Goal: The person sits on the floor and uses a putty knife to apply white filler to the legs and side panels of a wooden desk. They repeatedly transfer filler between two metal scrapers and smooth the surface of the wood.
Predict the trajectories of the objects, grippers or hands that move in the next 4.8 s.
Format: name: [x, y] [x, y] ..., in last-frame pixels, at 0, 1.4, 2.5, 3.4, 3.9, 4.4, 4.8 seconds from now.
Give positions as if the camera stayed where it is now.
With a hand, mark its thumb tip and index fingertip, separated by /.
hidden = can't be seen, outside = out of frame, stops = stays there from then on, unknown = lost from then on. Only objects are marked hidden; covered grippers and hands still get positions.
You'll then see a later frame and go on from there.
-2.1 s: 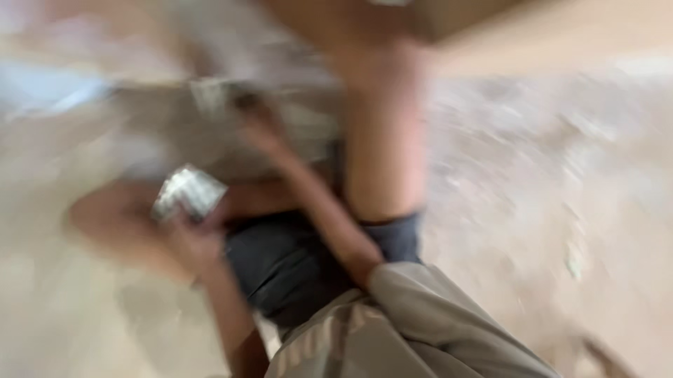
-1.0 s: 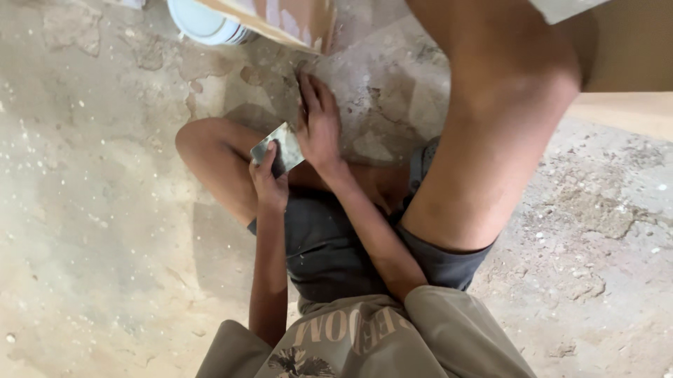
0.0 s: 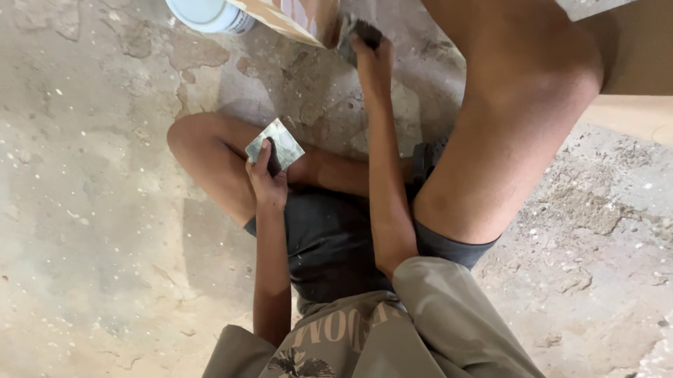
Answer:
metal scraper blade: [276, 147] [273, 150] [274, 149] [301, 164] [273, 173] [228, 167] [233, 153]
metal scraper blade: [359, 39] [343, 71] [343, 42] [354, 165] [328, 158] [341, 143] [348, 38]
left hand: [265, 144]/[265, 138] [271, 149]/[264, 136] [279, 167]/[266, 142] [305, 167]/[302, 161] [282, 173]/[273, 153] [227, 169]/[219, 158] [228, 153]/[220, 142]
right hand: [352, 29]/[354, 31] [339, 69]/[341, 59] [334, 32]/[331, 28] [350, 174]/[355, 152] [351, 186]/[317, 151] [336, 143]/[334, 124] [342, 36]/[344, 14]

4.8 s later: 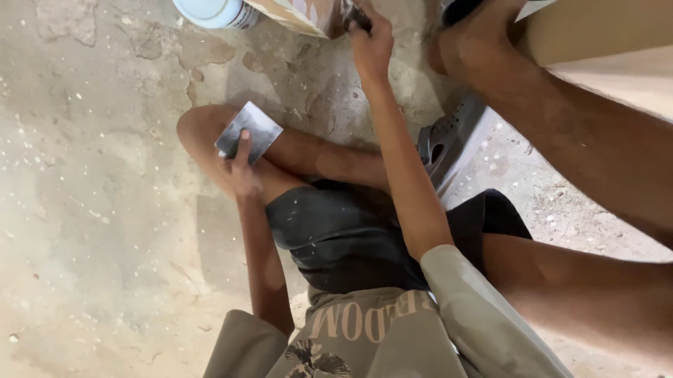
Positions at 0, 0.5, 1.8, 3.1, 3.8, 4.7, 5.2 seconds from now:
metal scraper blade: [248, 134] [271, 125] [263, 127] [290, 120] [286, 132] [256, 121] [251, 122]
metal scraper blade: [354, 15] [341, 34] [348, 30] [322, 117] [317, 126] [356, 35] [346, 40]
left hand: [244, 133]/[237, 124] [267, 125]/[261, 116] [258, 126]/[250, 116] [293, 120]/[285, 106] [291, 131]/[284, 115] [252, 121]/[245, 109] [246, 123]/[241, 109]
right hand: [349, 12]/outside [337, 34]/[340, 11] [342, 25]/[348, 23] [326, 125]/[319, 102] [337, 154]/[304, 125] [353, 35]/[361, 44] [345, 31]/[347, 34]

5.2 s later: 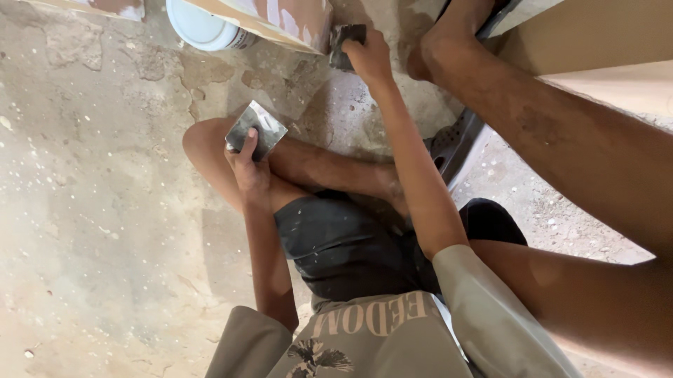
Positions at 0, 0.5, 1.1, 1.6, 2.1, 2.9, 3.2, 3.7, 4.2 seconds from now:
metal scraper blade: [257, 131] [256, 129] [256, 131] [254, 131] [256, 130] [260, 129] [270, 118] stops
metal scraper blade: [347, 47] [350, 39] [346, 43] [358, 59] [325, 69] [343, 67] [328, 91] [286, 121] [312, 122]
left hand: [252, 132]/[247, 119] [251, 131]/[245, 121] [251, 132]/[246, 122] [251, 132]/[245, 121] [251, 132]/[246, 123] [257, 128]/[252, 120] [271, 117]/[262, 110] stops
right hand: [345, 39]/[347, 42] [352, 33]/[355, 33] [341, 33]/[344, 34] [353, 46]/[355, 48] [318, 75]/[325, 80] [330, 65]/[332, 53] [326, 95]/[321, 77] [309, 131]/[286, 110] [333, 132]/[307, 114]

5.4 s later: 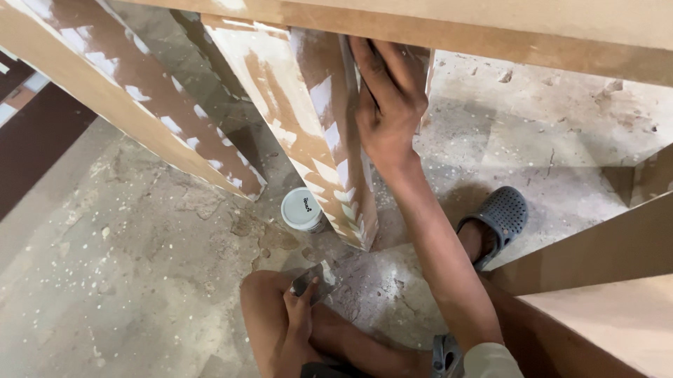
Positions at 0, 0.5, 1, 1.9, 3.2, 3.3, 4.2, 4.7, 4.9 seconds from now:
metal scraper blade: [313, 282] [315, 285] [314, 286] [318, 288] [437, 357] [445, 358] [427, 286] [437, 339] [434, 330]
metal scraper blade: [357, 65] [395, 65] [374, 78] [396, 288] [531, 370] outside outside outside outside
left hand: [315, 281]/[313, 278] [317, 283]/[314, 278] [316, 285]/[314, 281] [317, 291]/[312, 279] [446, 362]/[446, 333] [454, 361]/[454, 331] [432, 286]/[435, 265] [437, 332]/[437, 328] [431, 328]/[433, 321]
right hand: [378, 71]/[360, 36] [399, 52]/[380, 29] [405, 80]/[372, 65] [391, 291]/[395, 275] outside/[518, 363] outside outside outside outside

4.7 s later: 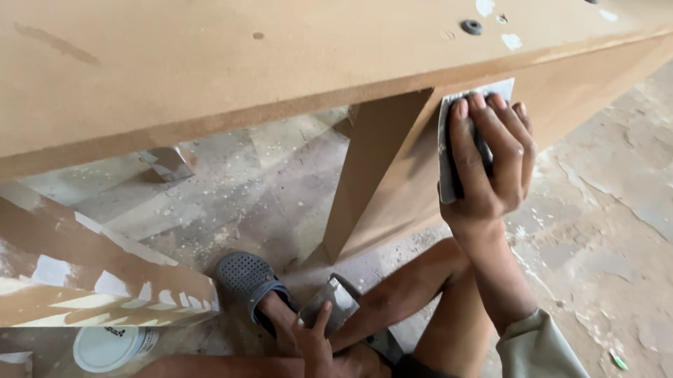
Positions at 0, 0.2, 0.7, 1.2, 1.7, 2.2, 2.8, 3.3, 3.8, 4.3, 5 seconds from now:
metal scraper blade: [329, 307] [324, 302] [307, 300] stops
metal scraper blade: [472, 136] [459, 137] [517, 128] [412, 189] [377, 154] [457, 143] [425, 185] [438, 171] [435, 193] [440, 194] [393, 212]
left hand: [325, 302]/[324, 299] [322, 303]/[319, 297] [309, 297]/[308, 290] [309, 297]/[307, 290] [308, 296]/[306, 289] [307, 298]/[303, 290] stops
right hand: [458, 128]/[458, 104] [437, 126]/[444, 109] [500, 139]/[504, 103] [410, 176]/[405, 143] [354, 163]/[344, 147] [459, 143]/[459, 103] [422, 183]/[413, 152] [434, 155]/[424, 126] [420, 192]/[410, 160] [420, 191]/[410, 165] [384, 212]/[371, 198]

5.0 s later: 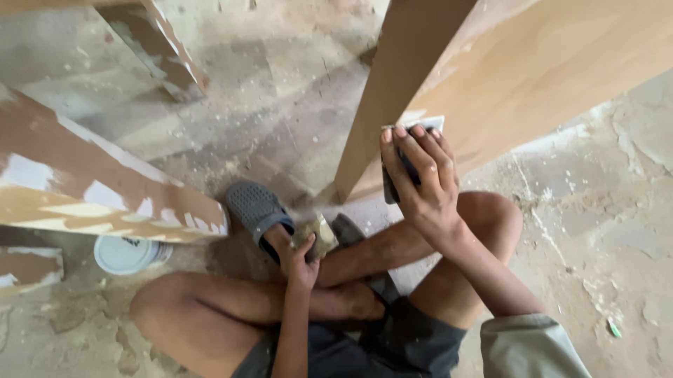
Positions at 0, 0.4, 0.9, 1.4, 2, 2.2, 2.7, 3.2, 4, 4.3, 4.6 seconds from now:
metal scraper blade: [313, 238] [315, 239] [308, 243] [307, 244] [308, 241] [307, 241] [305, 243] [306, 242] [296, 245] [297, 241] [297, 239]
metal scraper blade: [408, 155] [423, 159] [399, 179] [409, 183] [386, 186] [346, 190] [382, 190] [371, 192] [359, 204] [377, 197] [535, 117]
left hand: [311, 235]/[307, 226] [311, 237]/[308, 228] [304, 241]/[301, 232] [302, 241]/[300, 232] [302, 240]/[302, 229] [302, 239]/[301, 230] [299, 240]/[300, 232] [299, 237]/[300, 229] [290, 245]/[292, 238] [304, 245]/[296, 235] [291, 233]/[291, 226]
right hand: [398, 154]/[386, 137] [411, 148]/[406, 118] [382, 182]/[377, 161] [393, 181]/[391, 161] [371, 187]/[368, 172] [345, 194]/[333, 177] [376, 192]/[375, 170] [362, 194]/[359, 178] [361, 209]/[353, 187] [386, 207]/[378, 178] [521, 127]/[535, 95]

